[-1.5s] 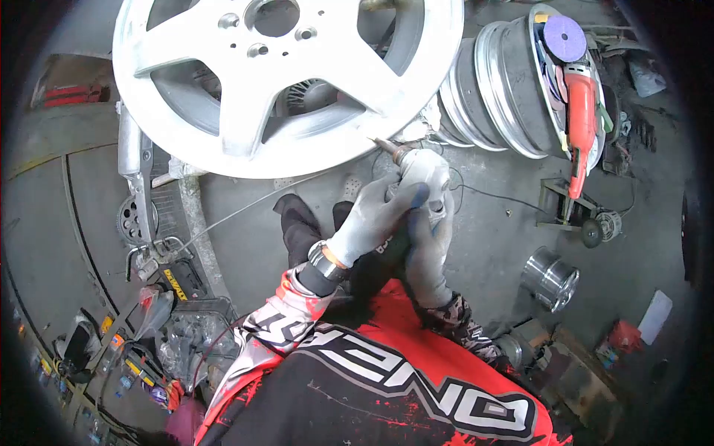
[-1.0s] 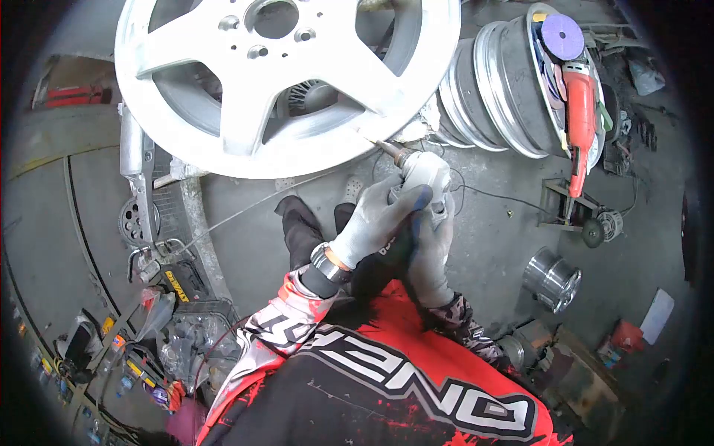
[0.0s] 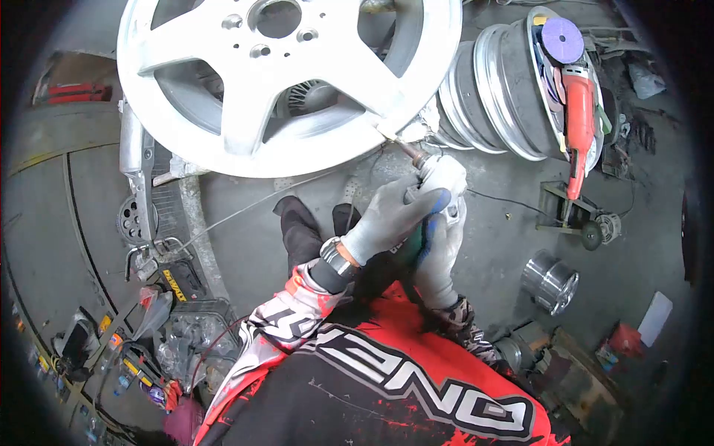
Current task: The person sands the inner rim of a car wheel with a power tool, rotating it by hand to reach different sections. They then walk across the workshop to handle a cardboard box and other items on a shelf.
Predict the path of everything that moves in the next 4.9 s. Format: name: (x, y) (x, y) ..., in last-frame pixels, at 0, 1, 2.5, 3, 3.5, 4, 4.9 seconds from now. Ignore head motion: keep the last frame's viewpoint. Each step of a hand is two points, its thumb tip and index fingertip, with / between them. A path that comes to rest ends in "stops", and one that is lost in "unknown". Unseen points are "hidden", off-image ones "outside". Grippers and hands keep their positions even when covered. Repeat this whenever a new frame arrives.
green and black power drill with sanding bit: (427, 213) (434, 215) (420, 221) (441, 222) (408, 227) (412, 229) (400, 232)
left hand: (432, 192)/(429, 187) (446, 196)/(444, 188) (429, 211)/(427, 204) (458, 202)/(463, 188) (413, 213)/(413, 194) (422, 213)/(423, 196) (401, 218)/(404, 199)
right hand: (428, 213)/(447, 180) (439, 215)/(459, 184) (424, 221)/(441, 187) (458, 215)/(460, 187) (413, 228)/(425, 193) (419, 230)/(433, 197) (400, 237)/(414, 198)

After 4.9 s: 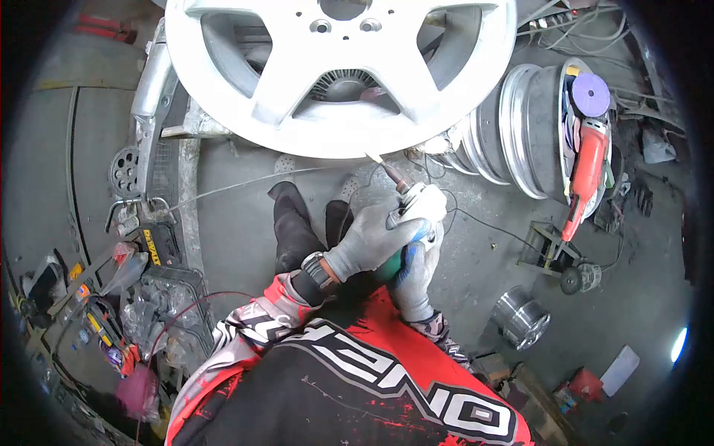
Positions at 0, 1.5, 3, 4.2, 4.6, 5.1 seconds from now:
green and black power drill with sanding bit: (407, 236) (406, 231) (424, 227) (403, 225) (416, 224) (401, 226)
left hand: (413, 223)/(418, 205) (415, 216)/(420, 205) (438, 213)/(440, 199) (413, 212)/(417, 200) (434, 208)/(437, 198) (415, 209)/(420, 203)
right hand: (407, 241)/(425, 207) (407, 232)/(428, 205) (426, 228)/(454, 204) (402, 228)/(435, 203) (429, 220)/(445, 199) (402, 228)/(431, 201)

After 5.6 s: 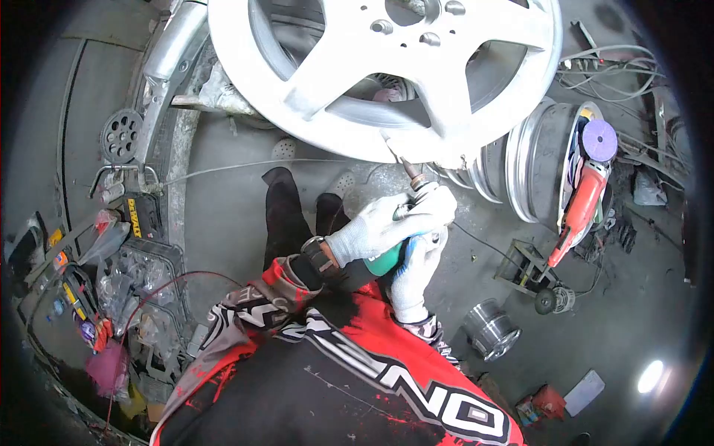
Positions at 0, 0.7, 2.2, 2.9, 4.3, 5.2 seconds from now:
left hand: (428, 223)/(428, 213) (442, 216)/(438, 215) (435, 202)/(427, 208) (420, 205)/(423, 204) (425, 214)/(428, 209) (433, 203)/(444, 196)
right hand: (421, 233)/(436, 212) (422, 232)/(446, 210) (422, 217)/(447, 199) (406, 221)/(431, 200) (409, 226)/(434, 207) (418, 217)/(453, 201)

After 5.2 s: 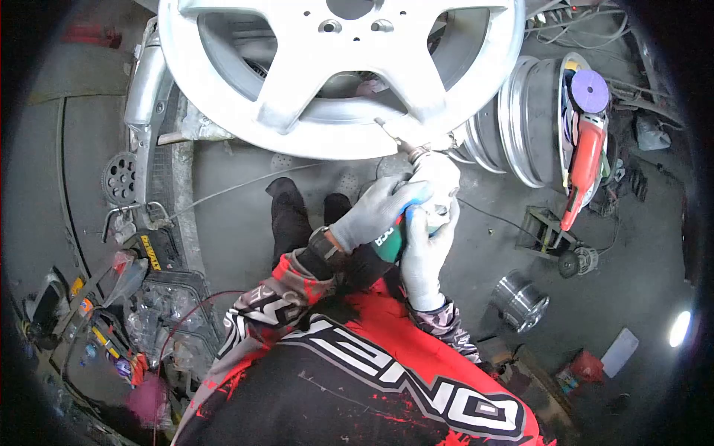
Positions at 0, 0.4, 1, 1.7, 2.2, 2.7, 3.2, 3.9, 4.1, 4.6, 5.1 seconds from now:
green and black power drill with sanding bit: (409, 216) (417, 215) (413, 211) (403, 212) (403, 216) (413, 213) (385, 221) (385, 224) (383, 226) (370, 226) (389, 223)
left hand: (420, 191)/(432, 181) (436, 190)/(434, 193) (405, 208)/(429, 184) (414, 179)/(416, 188) (410, 193)/(420, 183) (432, 184)/(438, 187) (403, 196)/(411, 194) (412, 201)/(412, 207) (410, 207)/(405, 208) (395, 204)/(402, 207) (414, 198)/(414, 204)
right hand: (409, 207)/(445, 184) (415, 211)/(448, 189) (409, 206)/(439, 182) (400, 205)/(433, 181) (403, 210)/(432, 186) (420, 205)/(449, 183) (393, 216)/(418, 192) (407, 219)/(413, 199) (395, 218)/(420, 201) (367, 226)/(410, 207) (394, 218)/(428, 203)

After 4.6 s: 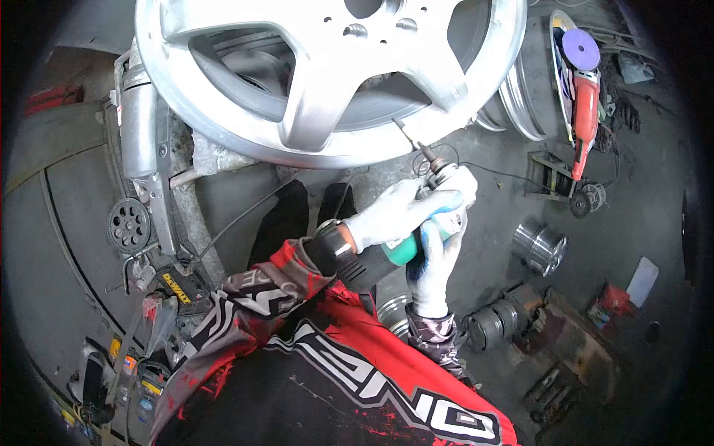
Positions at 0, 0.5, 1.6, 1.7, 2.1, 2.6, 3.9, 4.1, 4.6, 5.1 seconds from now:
green and black power drill with sanding bit: (422, 221) (439, 215) (411, 226) (417, 224) (416, 221) (421, 217) (408, 228) (414, 225) (406, 231) (434, 220)
left hand: (443, 197)/(445, 196) (461, 189)/(456, 191) (438, 197)/(444, 196) (439, 195)/(443, 194) (439, 191)/(440, 193) (435, 196)/(432, 196) (428, 197)/(439, 199) (433, 200)/(442, 194) (426, 203)/(432, 202) (458, 194)/(460, 194)
right hand: (423, 223)/(452, 194) (445, 210)/(466, 188) (412, 222)/(448, 201) (414, 218)/(450, 199) (416, 214)/(449, 198) (424, 209)/(456, 194) (405, 226)/(444, 203) (413, 221)/(448, 201) (403, 230)/(439, 208) (438, 214)/(465, 198)

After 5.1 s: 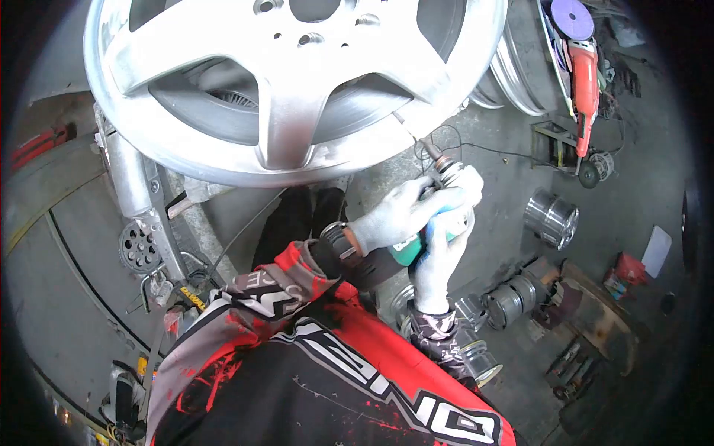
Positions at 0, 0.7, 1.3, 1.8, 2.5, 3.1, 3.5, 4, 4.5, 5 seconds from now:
green and black power drill with sanding bit: (428, 222) (414, 234) (401, 240) (432, 223) (431, 225) (415, 238) (422, 234) (434, 227) (429, 228) (424, 233)
left hand: (449, 195)/(454, 191) (435, 216)/(439, 205) (420, 215)/(428, 208) (458, 198)/(454, 194) (456, 203)/(455, 197) (425, 218)/(425, 209) (441, 220)/(435, 206) (450, 216)/(451, 197) (445, 217)/(437, 204) (440, 210)/(437, 199)
right hand: (431, 217)/(460, 194) (413, 233)/(445, 207) (397, 239)/(432, 211) (442, 215)/(462, 194) (440, 218)/(455, 195) (416, 234)/(435, 204) (426, 230)/(443, 204) (443, 221)/(454, 198) (436, 224)/(448, 200) (432, 226)/(433, 202)

